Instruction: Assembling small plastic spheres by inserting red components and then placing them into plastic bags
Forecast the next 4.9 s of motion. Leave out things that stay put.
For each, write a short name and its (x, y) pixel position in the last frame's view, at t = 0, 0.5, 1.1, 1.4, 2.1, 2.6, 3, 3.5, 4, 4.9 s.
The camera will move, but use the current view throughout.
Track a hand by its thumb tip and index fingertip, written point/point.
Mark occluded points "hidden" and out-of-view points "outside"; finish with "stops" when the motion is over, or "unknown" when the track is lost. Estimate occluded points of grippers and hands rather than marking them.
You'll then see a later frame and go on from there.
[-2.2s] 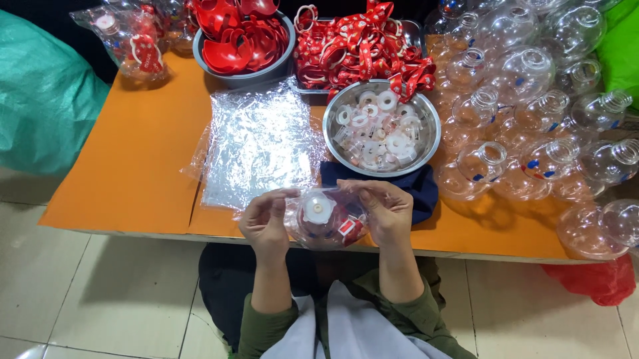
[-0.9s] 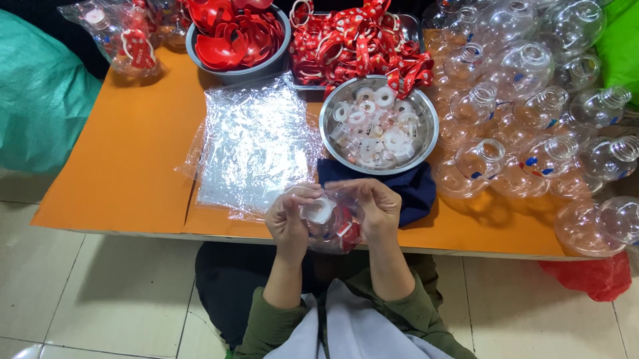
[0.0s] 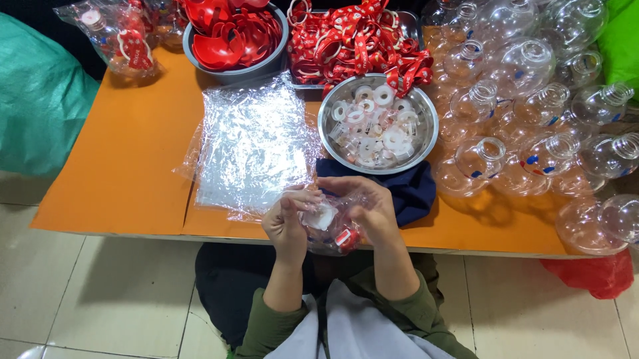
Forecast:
bagged clear bottle with white cap and red strap: (329, 223) (327, 221) (337, 221) (341, 222) stops
left hand: (284, 197)/(311, 216) (291, 230)/(262, 198) (342, 215)/(335, 191) (339, 213)/(336, 180) (345, 199)/(324, 173) (358, 212)/(330, 184) (359, 212)/(328, 197) (358, 210)/(329, 199) (358, 208)/(332, 202) (361, 216)/(332, 199)
right hand: (353, 215)/(335, 186) (346, 189)/(339, 203) (350, 188)/(334, 202) (351, 189)/(336, 202) (345, 188)/(347, 176) (368, 189)/(369, 189) (367, 193)/(372, 193) (356, 201)/(357, 186) (355, 198)/(360, 194) (351, 202)/(355, 192)

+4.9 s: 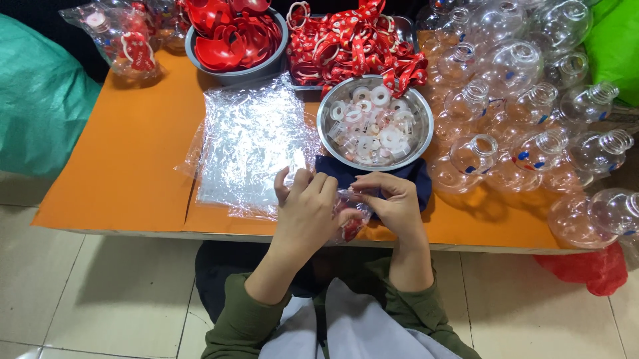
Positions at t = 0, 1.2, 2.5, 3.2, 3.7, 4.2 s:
bagged clear bottle with white cap and red strap: (341, 217) (328, 217) stops
left hand: (360, 209)/(332, 193) (276, 190)/(261, 187) (298, 217)/(288, 211) (299, 218)/(292, 207) (298, 204)/(292, 206) (324, 225)/(316, 193)
right hand: (351, 196)/(354, 187) (353, 200)/(358, 199) (357, 199)/(362, 197) (363, 207)/(356, 172) (342, 200)/(341, 192) (336, 220)/(333, 190)

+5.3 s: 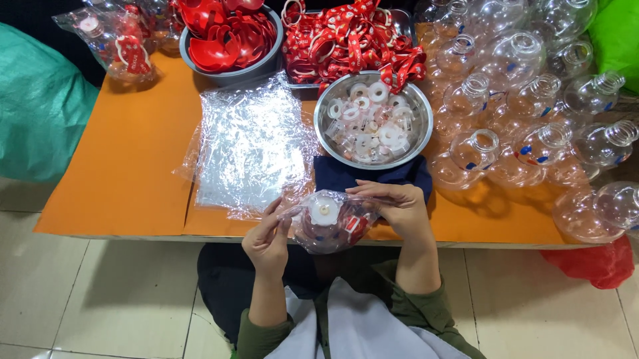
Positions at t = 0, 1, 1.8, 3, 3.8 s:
bagged clear bottle with white cap and red strap: (329, 221) (328, 221) (327, 223) (333, 219) (220, 139)
left hand: (290, 219)/(292, 214) (285, 214)/(284, 215) (324, 228)/(315, 200) (320, 238)/(307, 212) (212, 164)/(177, 139)
right hand: (359, 204)/(358, 194) (372, 201)/(371, 198) (339, 222)/(336, 210) (358, 235)/(350, 209) (233, 166)/(234, 141)

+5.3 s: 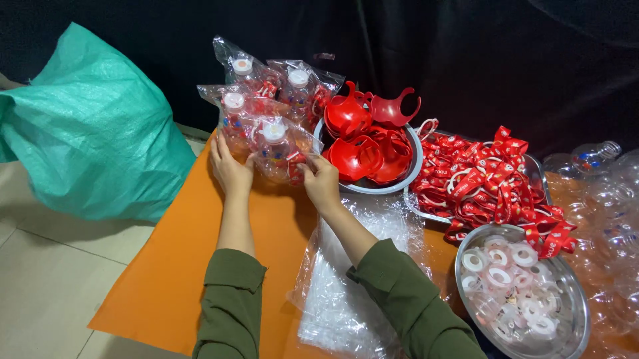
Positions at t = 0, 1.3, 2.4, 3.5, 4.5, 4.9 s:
bagged clear bottle with white cap and red strap: (280, 150) (289, 148) (298, 134) (330, 149) stops
bagged clear bottle with white cap and red strap: (236, 120) (240, 127) (244, 129) (306, 187) stops
left hand: (254, 157)/(221, 134) (249, 161)/(225, 141) (249, 163)/(224, 146) (286, 223)/(267, 204) outside outside
right hand: (296, 166)/(300, 157) (277, 208)/(269, 188) (298, 187)/(279, 166) (376, 284)/(370, 250) outside outside

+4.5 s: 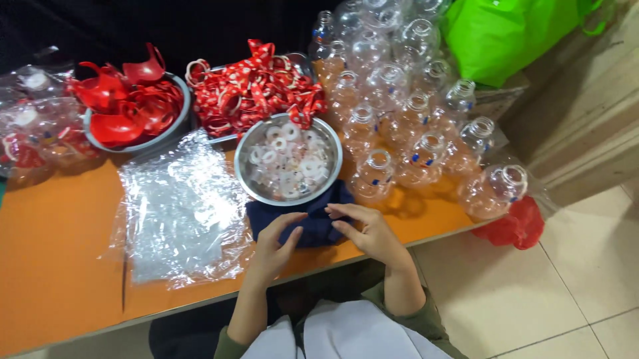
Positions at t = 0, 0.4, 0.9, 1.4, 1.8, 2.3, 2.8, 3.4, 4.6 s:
empty clear round bottle: (493, 191) (493, 191) (487, 158) (458, 184) (300, 224) (207, 264) (199, 269) (185, 270) (194, 271)
navy blue cloth: (302, 219) (302, 219) (302, 219) (302, 219) (302, 219) (298, 223) (271, 251) (226, 268) (234, 266)
left hand: (301, 228)/(307, 215) (390, 217)/(397, 204) (444, 197)/(437, 158) (442, 225)/(419, 180) (320, 230)/(274, 213) (237, 262)/(202, 251) (232, 269)/(209, 249) (212, 272)/(214, 245) (228, 267)/(223, 248)
right hand: (332, 226)/(327, 207) (401, 200)/(396, 194) (499, 170)/(499, 161) (452, 211)/(458, 198) (339, 256)/(341, 241) (290, 252)/(310, 211) (275, 243)/(279, 246) (218, 304)/(212, 278) (226, 282)/(228, 259)

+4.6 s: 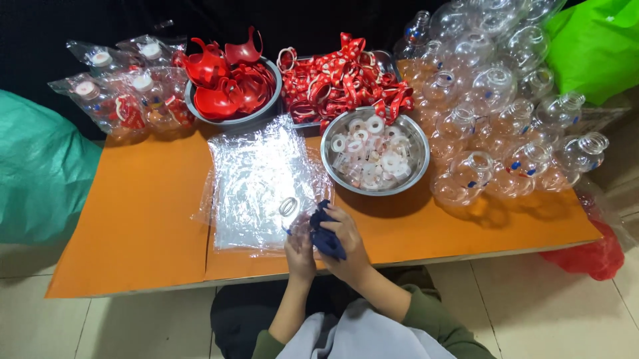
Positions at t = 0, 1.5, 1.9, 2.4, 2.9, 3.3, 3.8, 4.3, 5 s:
empty clear round bottle: (300, 223) (303, 213) (309, 216) (306, 212) (304, 212) (307, 223) (317, 197) (317, 204) (309, 190)
navy blue cloth: (326, 232) (330, 233) (339, 222) (330, 232) (328, 235) (348, 223) (343, 230) (359, 208) (340, 233)
left hand: (308, 233)/(305, 216) (309, 224)/(305, 208) (318, 230)/(312, 211) (309, 231)/(305, 209) (304, 230)/(303, 212) (288, 230)/(301, 203) (312, 214)/(312, 190) (296, 219)/(309, 186) (300, 213)/(298, 184)
right hand: (313, 244)/(321, 225) (319, 246)/(321, 231) (332, 225)/(332, 218) (322, 245)/(326, 232) (317, 252)/(325, 233) (343, 237)/(345, 210) (331, 241)/(336, 228) (356, 230)/(356, 207) (331, 248)/(330, 220)

